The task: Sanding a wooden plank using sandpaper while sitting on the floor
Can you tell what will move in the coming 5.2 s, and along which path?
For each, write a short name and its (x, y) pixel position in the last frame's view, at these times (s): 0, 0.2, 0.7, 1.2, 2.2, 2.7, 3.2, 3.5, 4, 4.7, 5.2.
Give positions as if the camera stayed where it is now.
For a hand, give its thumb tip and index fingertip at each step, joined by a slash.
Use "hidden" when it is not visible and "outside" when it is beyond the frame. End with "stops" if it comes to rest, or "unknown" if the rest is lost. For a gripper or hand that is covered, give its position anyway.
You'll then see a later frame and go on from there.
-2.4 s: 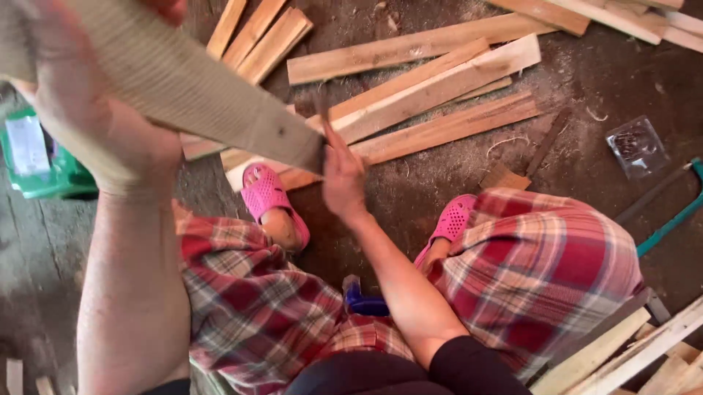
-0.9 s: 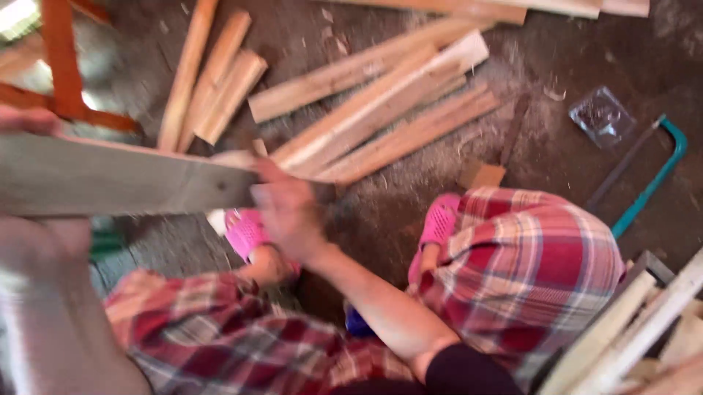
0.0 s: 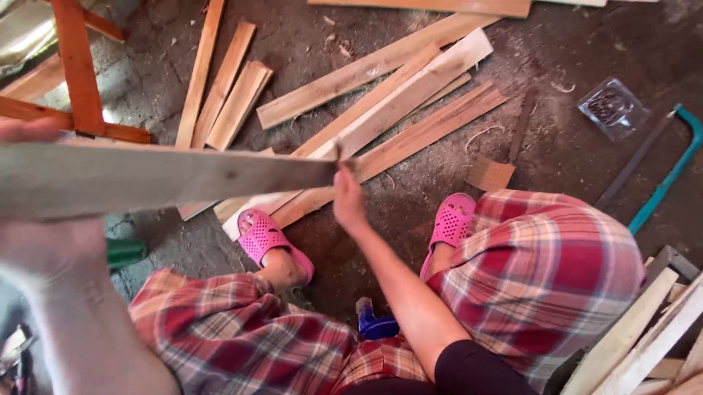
long wooden plank with a bark-covered end: (165, 178) (177, 181) (185, 188) (165, 180) (174, 166) (155, 77) (334, 82) (410, 141) (336, 145) (157, 179) (67, 190)
dark brown sandpaper sheet: (339, 157) (339, 149) (287, 173) (230, 141) (323, 153) (366, 194) (357, 179) (338, 207) (340, 192) (278, 227) (273, 188)
left hand: outside/(31, 136) outside/(10, 135) (8, 177)/(32, 147) (24, 171)/(53, 166) (4, 157)/(34, 121) (243, 119)/(233, 79) (330, 151)/(325, 105) (378, 154)/(382, 119) (280, 234)/(278, 214) (11, 182)/(72, 142) outside
right hand: (341, 173)/(338, 163) (336, 176)/(333, 163) (298, 201)/(285, 169) (269, 192)/(254, 161) (323, 184)/(315, 163) (371, 162)/(370, 168) (334, 185)/(350, 174) (317, 197)/(325, 180) (342, 154)/(342, 155) (250, 194)/(260, 195) (276, 235)/(267, 181)

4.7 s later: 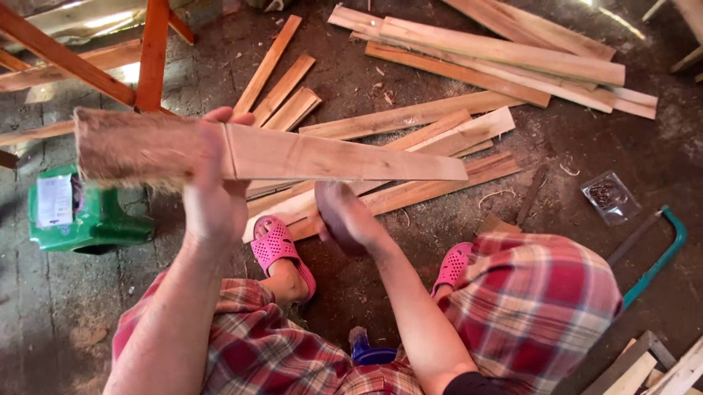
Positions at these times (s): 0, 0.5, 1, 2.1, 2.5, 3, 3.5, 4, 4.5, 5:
long wooden plank with a bark-covered end: (280, 155) (246, 141) (276, 96) (222, 124) (228, 133) (229, 131) (241, 120) (275, 112) (272, 108) (268, 116)
dark brown sandpaper sheet: (335, 225) (363, 182) (346, 118) (313, 171) (350, 187) (340, 173) (381, 157) (308, 55) (272, 64) (385, 138)
left hand: (195, 129)/(223, 113) (163, 92)/(160, 69) outside (84, 59)/outside (100, 73)/(150, 22) (88, 79)/(126, 32) (75, 65)/(129, 27) (136, 62)/(188, 15) (117, 51)/outside (119, 57)/(151, 25)
right hand: (324, 190)/(320, 196) (356, 221)/(358, 176) (330, 145)/(369, 112) (298, 196)/(313, 142) (335, 201)/(349, 172) (336, 193)/(340, 165) (383, 155)/(388, 149) (342, 57)/(339, 70) (309, 46)/(316, 79) (393, 132)/(393, 129)

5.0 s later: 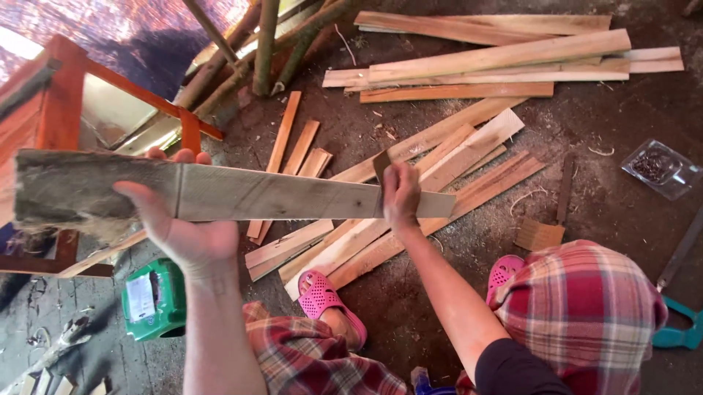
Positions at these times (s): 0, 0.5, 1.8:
long wooden plank with a bark-covered end: (247, 194) (258, 198) (282, 196)
dark brown sandpaper sheet: (382, 176) (336, 177) (390, 209)
left hand: (126, 188)/(152, 155) (135, 191)/(172, 155) (158, 195)/(177, 183)
right hand: (388, 168)/(387, 165) (330, 189)/(324, 171) (404, 182)/(405, 184)

